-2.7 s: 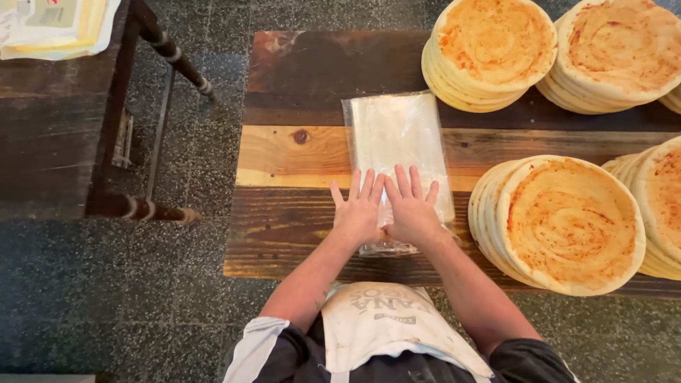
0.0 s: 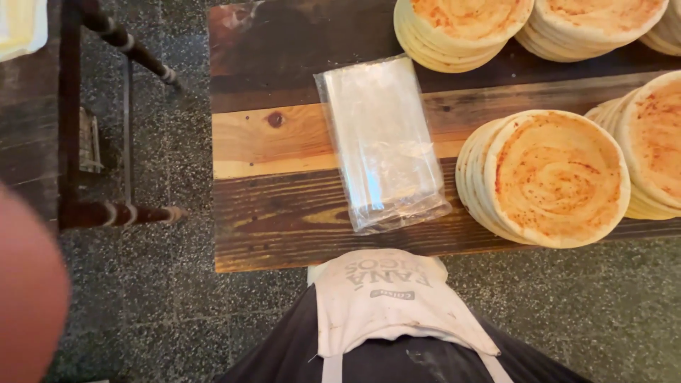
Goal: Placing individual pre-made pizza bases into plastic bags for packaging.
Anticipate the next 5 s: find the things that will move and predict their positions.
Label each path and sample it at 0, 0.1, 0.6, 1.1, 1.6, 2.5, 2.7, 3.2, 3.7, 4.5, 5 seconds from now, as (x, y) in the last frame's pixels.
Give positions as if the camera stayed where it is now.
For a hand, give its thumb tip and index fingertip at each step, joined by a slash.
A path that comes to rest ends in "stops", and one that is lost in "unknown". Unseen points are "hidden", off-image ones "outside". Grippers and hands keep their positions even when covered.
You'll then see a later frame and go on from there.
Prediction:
pack of clear plastic bags: (381, 145) (381, 145) (381, 145) (381, 145) (381, 145) (377, 137) (376, 139) (359, 134) (374, 139) stops
clear plastic bag: hidden hidden hidden hidden hidden hidden hidden (437, 209) (398, 178) (412, 149) (384, 184)
left hand: (166, 50)/(171, 23) (172, 54)/(176, 27) (181, 41)/(178, 7) unknown

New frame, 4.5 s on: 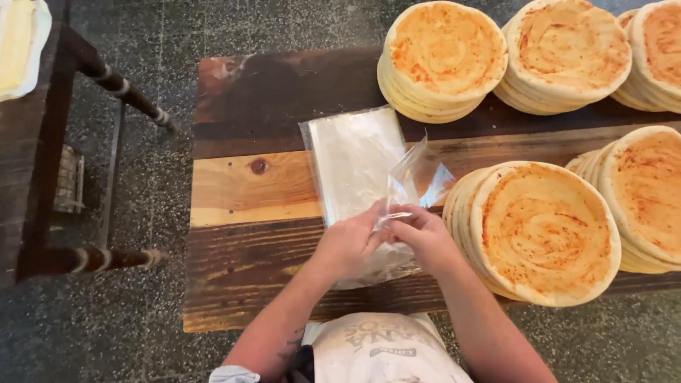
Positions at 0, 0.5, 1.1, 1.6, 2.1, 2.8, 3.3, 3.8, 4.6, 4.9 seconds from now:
sauced pizza base: (546, 233) (546, 233) (546, 233) (546, 233) (546, 233) (546, 233) (546, 233) (546, 233) (371, 264) (331, 279)
clear plastic bag: (402, 207) (375, 241) (377, 214) (331, 191) (355, 197) (361, 202) (336, 173) (332, 162) (325, 157) (320, 155)
left hand: (388, 229)/(384, 203) (338, 186)/(343, 192) (360, 166)/(363, 154) (249, 151)/(258, 145) (329, 118)/(305, 72) (346, 194)/(350, 200) (291, 216)/(292, 208) (307, 173)/(308, 175) (333, 197)/(331, 206) (310, 223)/(319, 219)
right hand: (390, 229)/(390, 214) (431, 217)/(434, 222) (420, 237)/(434, 219) (395, 188)/(395, 188) (421, 226)/(425, 241) (405, 254)/(414, 269) (410, 216)/(410, 219) (349, 289)/(336, 249) (397, 220)/(405, 222) (357, 223)/(380, 189)

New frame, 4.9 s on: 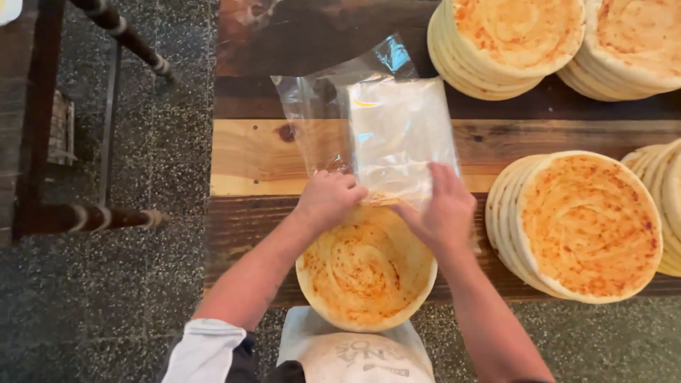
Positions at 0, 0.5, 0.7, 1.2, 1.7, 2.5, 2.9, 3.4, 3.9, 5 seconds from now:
pack of clear plastic bags: (404, 151) (404, 151) (404, 151) (404, 151) (404, 151) (416, 163) (428, 169) (412, 157) stops
sauced pizza base: (366, 264) (363, 254) (362, 243) (360, 254) outside (292, 63) stops
clear plastic bag: (356, 126) (371, 174) (364, 211) (349, 237) (292, 31) (289, 98) stops
clear plastic bag: hidden hidden hidden hidden hidden hidden (419, 268) (493, 217) (469, 201) (390, 173)
left hand: (345, 201)/(356, 198) (299, 224)/(287, 227) (288, 255)/(284, 257) (156, 213)/(169, 193) (157, 92)/(183, 89) (435, 232)/(431, 238) (427, 251)/(404, 210) (464, 196)/(470, 195) (478, 167)/(479, 139) (331, 177)/(337, 169)
right hand: (400, 206)/(429, 171) (435, 245)/(433, 253) (428, 290)/(431, 293) (635, 244)/outside (446, 102)/(431, 99) (431, 238)/(425, 235) (412, 301)/(434, 306) (535, 198)/(535, 201) (470, 220)/(470, 228) (471, 222)/(478, 217)

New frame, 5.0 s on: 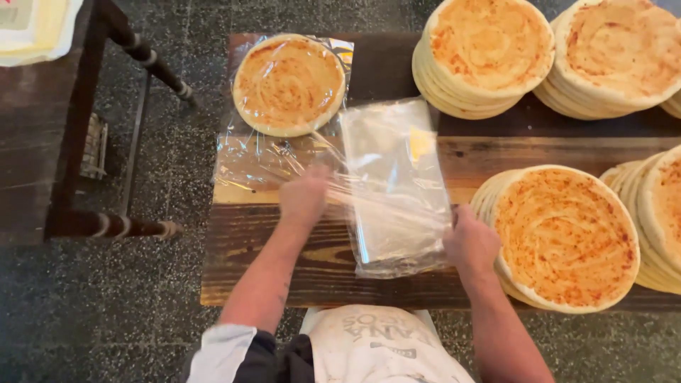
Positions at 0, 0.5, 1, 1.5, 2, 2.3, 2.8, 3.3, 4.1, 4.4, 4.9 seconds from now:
sauced pizza base: (563, 237) (555, 236) (412, 250) (381, 264) (388, 237) (350, 228) (264, 4) (280, 77) stops
clear plastic bag: (372, 181) (377, 161) (379, 137) (382, 151) (386, 241) (357, 207) (266, 34) (278, 102) (283, 106) stops
left hand: (318, 184)/(323, 177) (377, 205)/(373, 204) (387, 178)/(388, 183) (325, 202)/(326, 193) (313, 292)/(310, 304) (228, 133)/(215, 167) (161, 91)/(163, 106) (306, 140)/(304, 105) (396, 272)/(383, 221) (388, 249)/(378, 213) (386, 229)/(361, 189)
right hand: (450, 228)/(457, 224) (550, 205)/(575, 169) (436, 226)/(451, 220) (440, 215)/(440, 212) (472, 312)/(471, 299) (531, 150)/(528, 168) (374, 107)/(363, 92) (411, 232)/(416, 218) (403, 240)/(403, 233) (394, 237)/(394, 219) (397, 322)/(396, 313)

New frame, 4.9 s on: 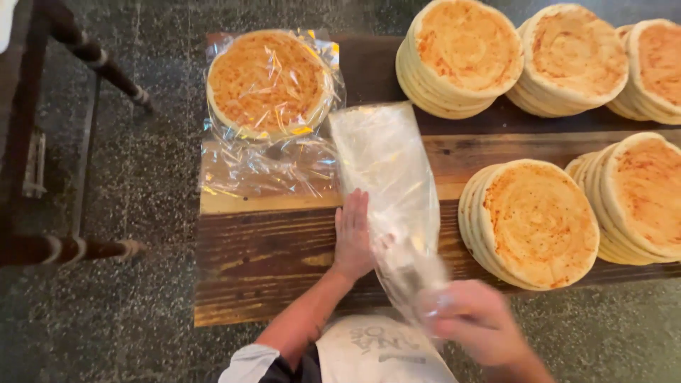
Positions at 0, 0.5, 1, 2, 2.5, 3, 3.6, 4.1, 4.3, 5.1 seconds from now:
sauced pizza base: (536, 224) (536, 224) (536, 224) (536, 224) (536, 224) (536, 224) (522, 238) (367, 265) (367, 265) (357, 245)
clear plastic bag: (410, 261) (462, 209) (408, 210) (373, 193) (377, 175) (379, 156) (377, 157) (371, 151) (372, 163) (353, 235)
left hand: (392, 235)/(365, 196) (427, 209)/(437, 205) (393, 177)/(396, 179) (425, 166)/(417, 173) (339, 195)/(342, 192) (351, 196)/(362, 184) (370, 183)/(371, 183) (349, 209)/(350, 207) (298, 223)/(296, 212) (279, 262)/(278, 263)
right hand: (433, 326)/(431, 317) (538, 165)/(539, 158) (496, 203)/(501, 209) (445, 244)/(464, 218) (436, 215)/(441, 209) (525, 195)/(532, 152) (511, 202)/(534, 186) (418, 205)/(429, 207) (430, 229)/(436, 227) (403, 333)/(413, 334)

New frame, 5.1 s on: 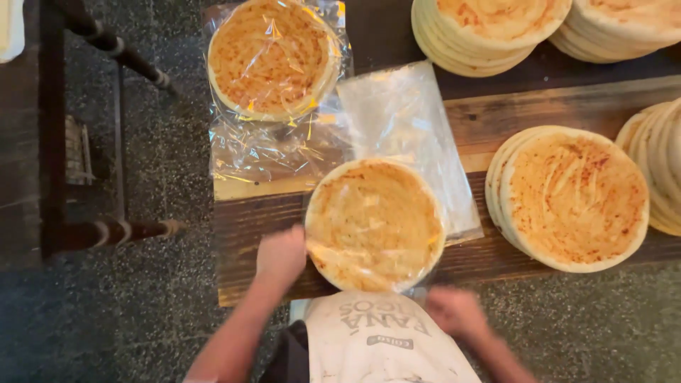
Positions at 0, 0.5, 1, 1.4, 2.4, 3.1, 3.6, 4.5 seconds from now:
pack of clear plastic bags: (410, 147) (410, 147) (410, 147) (410, 147) (423, 153) (411, 161) stops
sauced pizza base: (375, 226) (376, 207) (237, 24) (257, 40) (271, 45) stops
clear plastic bag: (372, 213) (375, 169) (258, 58) (266, 76) (277, 77) stops
clear plastic bag: hidden hidden hidden hidden hidden (529, 220) (459, 189) (413, 163)
left hand: (297, 244)/(296, 245) (196, 96)/(187, 135) (165, 126)/(178, 124) (254, 99)/(229, 84) (447, 223)/(441, 209) (447, 209)/(475, 188) (456, 136)/(450, 136) (465, 197)/(461, 196)
right hand: (426, 312)/(437, 313) (589, 54)/(573, 79) (365, 120)/(365, 125) (433, 200)/(434, 189) (432, 211)/(445, 187) (626, 237)/(624, 251) (543, 200)/(549, 206) (465, 212)/(465, 212)

